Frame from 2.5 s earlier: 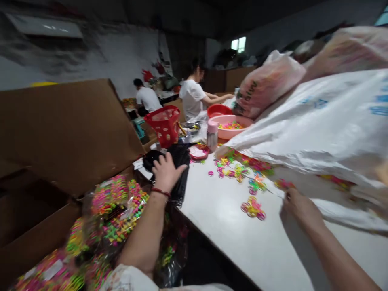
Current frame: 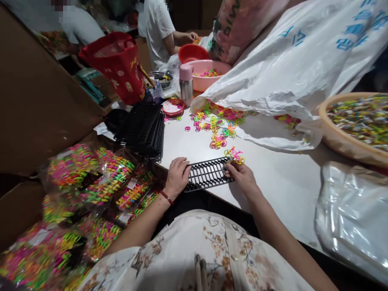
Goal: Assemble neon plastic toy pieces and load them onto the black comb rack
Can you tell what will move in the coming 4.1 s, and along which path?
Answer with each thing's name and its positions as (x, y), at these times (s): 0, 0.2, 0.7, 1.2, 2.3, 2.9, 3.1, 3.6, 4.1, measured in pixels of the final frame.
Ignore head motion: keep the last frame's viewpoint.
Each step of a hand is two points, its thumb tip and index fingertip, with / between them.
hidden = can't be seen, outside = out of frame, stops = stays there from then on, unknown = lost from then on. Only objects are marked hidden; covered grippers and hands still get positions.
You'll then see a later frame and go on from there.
black plastic grid rack: (208, 174) (206, 175) (207, 171) (211, 167) (208, 166) (206, 159) (207, 161) (207, 160) (210, 157)
pink and yellow toy bicycle with stem: (235, 156) (233, 156) (240, 155) (260, 160) (245, 161) (231, 176) (235, 172) (219, 162) (191, 156)
left hand: (190, 167)/(192, 163) (188, 186)/(193, 178) (188, 190)/(199, 182) (186, 180)/(200, 173) (217, 186)/(219, 176) (214, 181)/(208, 174) (203, 179)/(206, 170) (189, 166)/(184, 160) (188, 172)/(184, 164)
right hand: (223, 164)/(224, 165) (223, 164)/(225, 165) (229, 161)/(230, 164) (247, 163)/(246, 166) (234, 168)/(232, 171) (222, 184)/(220, 186) (227, 181)/(224, 181) (208, 169)/(210, 170) (183, 161)/(187, 162)

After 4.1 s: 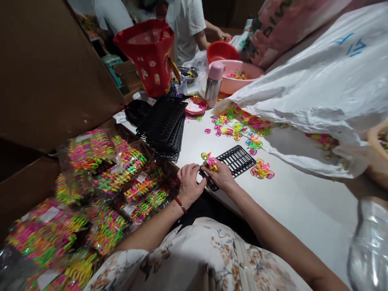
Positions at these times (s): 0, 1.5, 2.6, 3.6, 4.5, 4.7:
black plastic grid rack: (229, 166) (213, 158) stops
pink and yellow toy bicycle with stem: (210, 162) (191, 155) stops
yellow toy bicycle with pink wheels: (262, 170) (295, 172) (300, 168) (287, 166) (289, 160) (285, 162)
left hand: (204, 178)/(201, 169) (228, 192)/(226, 188) (303, 181)/(301, 172) (290, 170)/(287, 175) (293, 162)/(283, 169) (289, 162)/(280, 170)
right hand: (202, 166)/(204, 167) (298, 177)/(293, 174) (307, 174)/(297, 177) unknown

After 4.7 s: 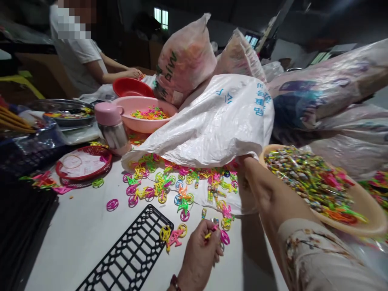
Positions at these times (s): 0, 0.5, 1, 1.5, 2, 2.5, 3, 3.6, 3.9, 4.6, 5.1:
yellow toy bicycle with pink wheels: (217, 234) (203, 228) (197, 230) (202, 246) outside outside outside outside outside outside outside
pink toy bicycle with yellow wheels: (173, 235) (173, 235) (173, 235) (173, 235) (173, 235) (173, 235) (173, 235) (173, 235) (173, 235) outside outside
left hand: (221, 228)/(217, 234) (209, 220)/(206, 226) (197, 220)/(196, 221) (201, 240)/(198, 241) outside outside outside outside outside outside outside

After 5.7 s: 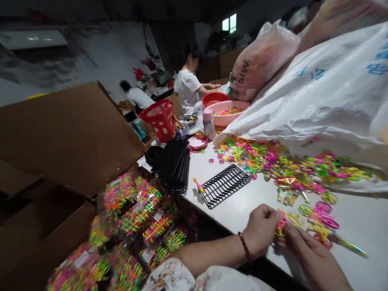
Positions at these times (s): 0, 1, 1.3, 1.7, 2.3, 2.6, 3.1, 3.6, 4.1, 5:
pink toy bicycle with yellow wheels: (286, 222) (286, 222) (281, 221) (311, 231) outside stops
green toy bicycle with pink and yellow wheels: hidden hidden hidden hidden hidden hidden (247, 163) (281, 205) (287, 213) (287, 221)
small shiny yellow stick: hidden (300, 236) (295, 237) (343, 243) outside stops
small shiny neon stick: hidden hidden hidden hidden hidden hidden (299, 202) (299, 212) (308, 223) (302, 236)
left hand: (279, 210)/(276, 218) (278, 211)/(275, 221) (273, 211)/(272, 222) (287, 210)/(287, 221) (273, 176)/(278, 175) (273, 179)/(279, 176) (260, 172)/(254, 168) (293, 197)/(280, 202) (297, 203)/(287, 212) (293, 211)/(280, 217)
right hand: (284, 224)/(277, 222) (298, 233)/(294, 230) (292, 236)/(286, 231) (340, 251)/(330, 241) (289, 202)/(282, 200) (315, 202)/(306, 200) (296, 205)/(289, 199) (295, 210)/(288, 210) (297, 219)/(293, 215) (290, 231)/(285, 232)

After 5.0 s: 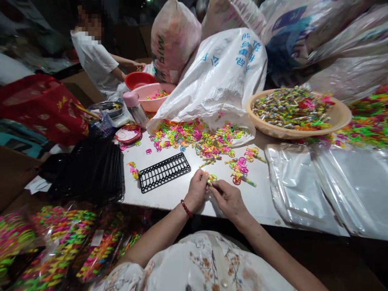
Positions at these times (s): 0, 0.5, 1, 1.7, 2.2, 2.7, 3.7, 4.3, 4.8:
black plastic grid rack: (164, 172) (164, 172) (164, 172) (164, 172) (164, 172) (164, 172) (164, 172) (160, 172) (142, 166)
pink and yellow toy bicycle with stem: (134, 170) (134, 170) (134, 170) (134, 170) (134, 170) (134, 170) (134, 170) (132, 170) (115, 158)
green toy bicycle with pink and yellow wheels: (210, 180) (235, 165) (236, 160) hidden hidden hidden hidden hidden hidden
orange toy bicycle with blue wheels: hidden hidden (184, 146) (214, 175) (205, 176) (211, 179) (214, 178) (250, 167) (250, 168)
small shiny neon stick: hidden hidden (207, 156) (226, 175) (215, 182) (219, 183) (220, 186) hidden hidden
left hand: (211, 172)/(206, 179) (195, 149)/(191, 149) (185, 144)/(183, 143) (213, 174)/(210, 170) (207, 165)/(203, 172) (210, 169)/(209, 174) (207, 173)/(208, 175) (192, 171)/(190, 162) (164, 168)/(168, 162)
right hand: (211, 187)/(208, 189) (237, 168)/(236, 162) (209, 161)/(205, 161) (216, 175)/(215, 172) (215, 185)/(210, 178) (215, 181)/(214, 183) (214, 185)/(211, 185) (246, 170)/(250, 166) (214, 159)/(211, 160)

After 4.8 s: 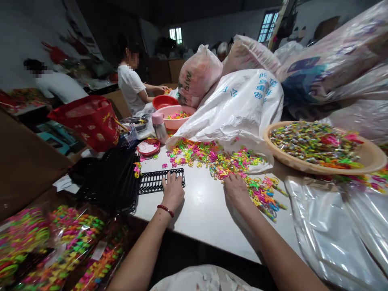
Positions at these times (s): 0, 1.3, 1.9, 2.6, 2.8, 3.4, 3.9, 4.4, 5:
yellow and pink toy bicycle: hidden hidden (225, 205) (233, 206) (233, 206) (233, 206) (233, 206) (233, 206) (232, 212)
lime toy bicycle with pink and yellow wheels: hidden hidden (196, 173) (228, 197) (224, 197) (213, 205) (220, 209) (220, 211) (254, 206)
small shiny neon stick: hidden (231, 207) (233, 207) (243, 201) (235, 203) (228, 205) (226, 216) (224, 220) hidden
left hand: (178, 185)/(182, 179) (208, 183)/(208, 185) (203, 174)/(198, 175) (222, 202)/(219, 191) (224, 201)/(223, 198) (217, 197)/(214, 195) (219, 197)/(215, 199) (217, 200)/(216, 204) (234, 207)/(230, 209)
right hand: (229, 183)/(226, 184) (229, 209)/(227, 212) (229, 209)/(227, 212) (234, 198)/(233, 200) (227, 203)/(227, 203) (226, 207)/(223, 204) (225, 211)/(221, 218) (220, 220)/(223, 235) (254, 192)/(254, 192)

